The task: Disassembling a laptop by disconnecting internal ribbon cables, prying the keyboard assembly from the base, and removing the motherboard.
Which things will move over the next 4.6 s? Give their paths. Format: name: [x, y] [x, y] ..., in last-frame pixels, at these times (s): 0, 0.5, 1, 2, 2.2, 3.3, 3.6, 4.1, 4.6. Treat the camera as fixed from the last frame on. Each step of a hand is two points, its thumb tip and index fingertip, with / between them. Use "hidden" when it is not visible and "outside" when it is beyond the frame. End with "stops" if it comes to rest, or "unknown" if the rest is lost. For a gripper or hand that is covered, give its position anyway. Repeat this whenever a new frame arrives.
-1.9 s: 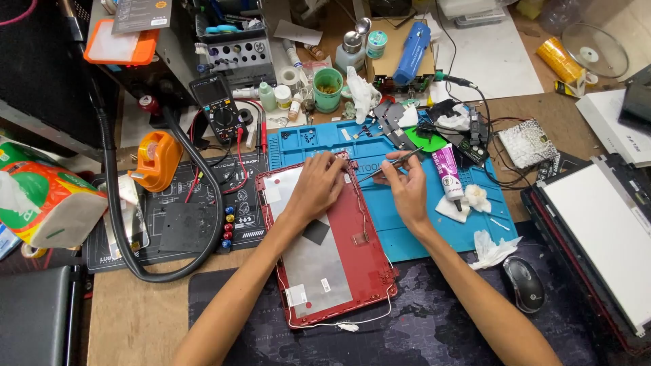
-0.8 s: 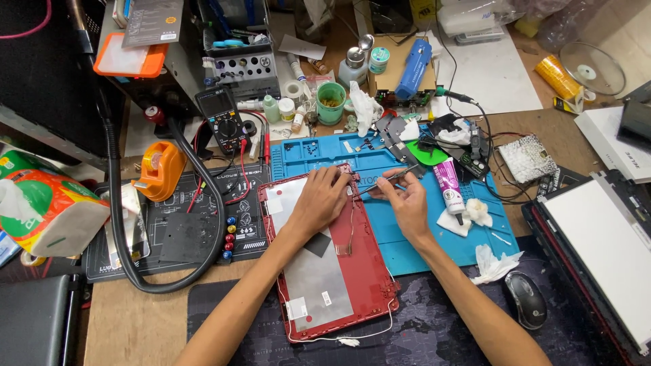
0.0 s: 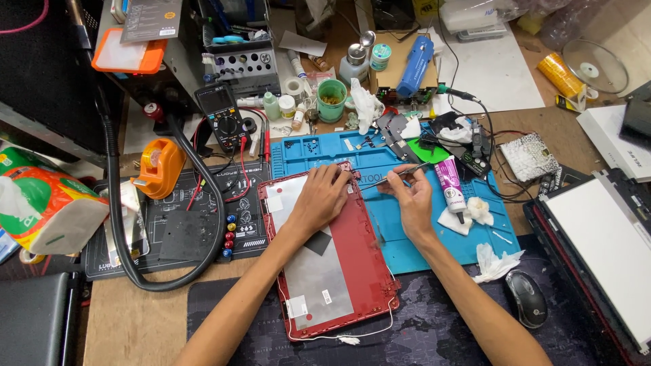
metal tweezers: [393, 177] [388, 178] [390, 176] [392, 170] [383, 168] [380, 166] stops
display cable with flat connector: [370, 216] [370, 215] [365, 210] [357, 221] [355, 222] [349, 218] stops
left hand: [345, 187]/[349, 179] [345, 188]/[349, 178] [345, 190]/[349, 177] [334, 179]/[345, 177] [334, 179]/[344, 177] [325, 176]/[335, 177] [323, 178]/[332, 166] [331, 180]/[339, 172] [331, 176]/[337, 173]
right hand: [391, 173]/[394, 170] [382, 177]/[386, 173] [383, 176]/[385, 172] [388, 167]/[390, 165] [378, 165]/[382, 162] [376, 166]/[379, 164] [368, 170]/[370, 166] [369, 168]/[369, 165] [373, 164]/[375, 163]

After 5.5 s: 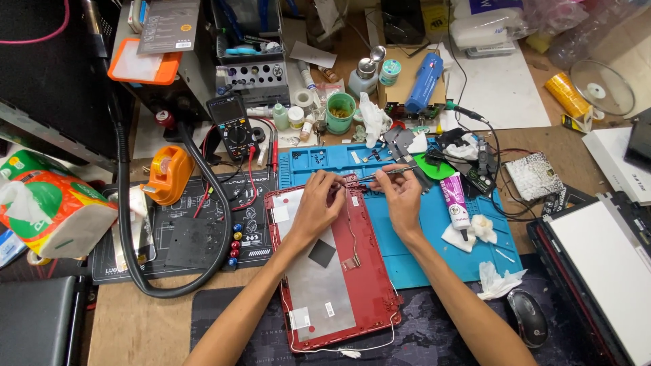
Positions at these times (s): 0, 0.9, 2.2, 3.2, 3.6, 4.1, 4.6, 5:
metal tweezers: [382, 175] [387, 173] [371, 156] stops
display cable with flat connector: [352, 232] [362, 228] stops
left hand: [343, 190]/[346, 185] [345, 182]/[345, 181] [332, 179]/[331, 180] stops
right hand: [377, 172]/[380, 169] [387, 171]/[390, 166] [374, 154]/[372, 138] [373, 155]/[372, 145] stops

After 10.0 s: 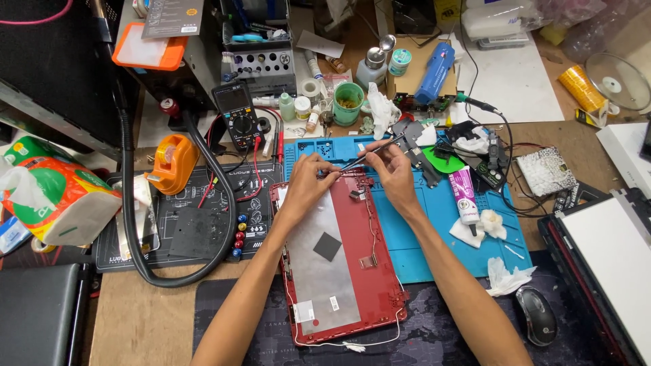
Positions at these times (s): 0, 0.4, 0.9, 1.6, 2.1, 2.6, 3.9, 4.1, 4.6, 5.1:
red laptop lid: [338, 258] [338, 256] [338, 256] [339, 256] [338, 256] [344, 259] [355, 260] stops
metal tweezers: [374, 153] [372, 154] [373, 154] [369, 160] [369, 158] [375, 161] [404, 172] stops
display cable with flat connector: [373, 226] [372, 225] [372, 225] [372, 231] [392, 244] stops
left hand: [339, 173]/[341, 170] [317, 190]/[322, 179] [314, 193]/[322, 181] [315, 194]/[322, 181] [319, 186]/[322, 177] [327, 179]/[327, 177] [345, 190]/[354, 182] stops
right hand: [368, 154]/[365, 149] [368, 154]/[367, 150] [367, 155]/[366, 151] [360, 157]/[357, 155] [364, 155]/[360, 152] [372, 158]/[368, 154] [400, 170]/[398, 166] stops

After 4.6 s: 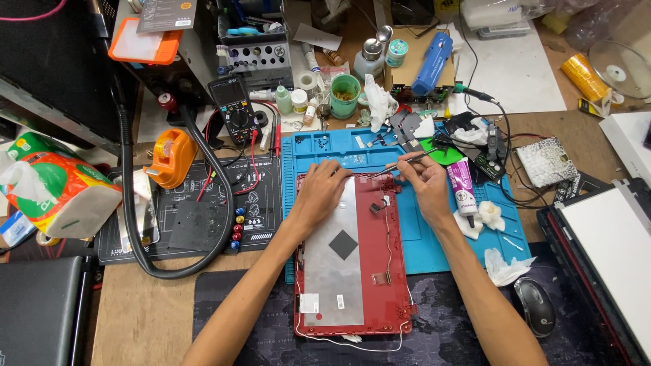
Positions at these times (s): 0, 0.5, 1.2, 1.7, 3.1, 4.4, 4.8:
metal tweezers: [401, 165] [402, 164] [418, 153] [365, 149] [364, 145] stops
left hand: [346, 179]/[351, 176] [345, 180]/[350, 177] [313, 182]/[319, 168] [325, 187]/[328, 177] [325, 188]/[332, 180] stops
right hand: [398, 162]/[397, 157] [399, 161]/[399, 156] [421, 149]/[419, 144] [363, 152]/[358, 138] [357, 149]/[354, 139] stops

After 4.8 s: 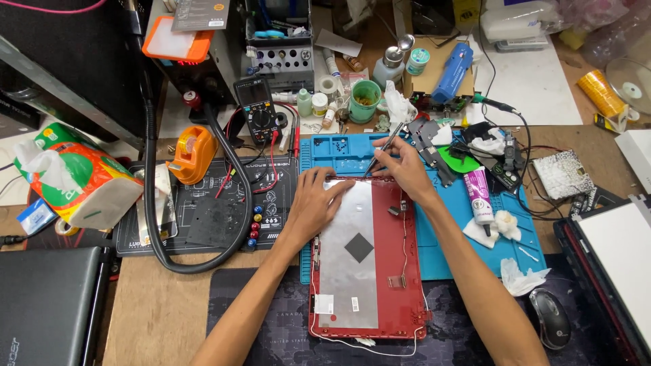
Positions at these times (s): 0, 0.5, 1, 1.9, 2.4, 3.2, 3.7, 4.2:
metal tweezers: [384, 148] [382, 153] [381, 153] [379, 153] [374, 153] [360, 147] stops
left hand: [341, 191]/[352, 185] [341, 191]/[352, 184] [341, 191]/[351, 185] [334, 185]/[339, 182] [323, 191]/[329, 184] stops
right hand: [377, 153]/[374, 144] [374, 155]/[371, 145] [374, 156]/[370, 148] [373, 155]/[369, 147] [366, 154]/[364, 145] [352, 151]/[351, 143] stops

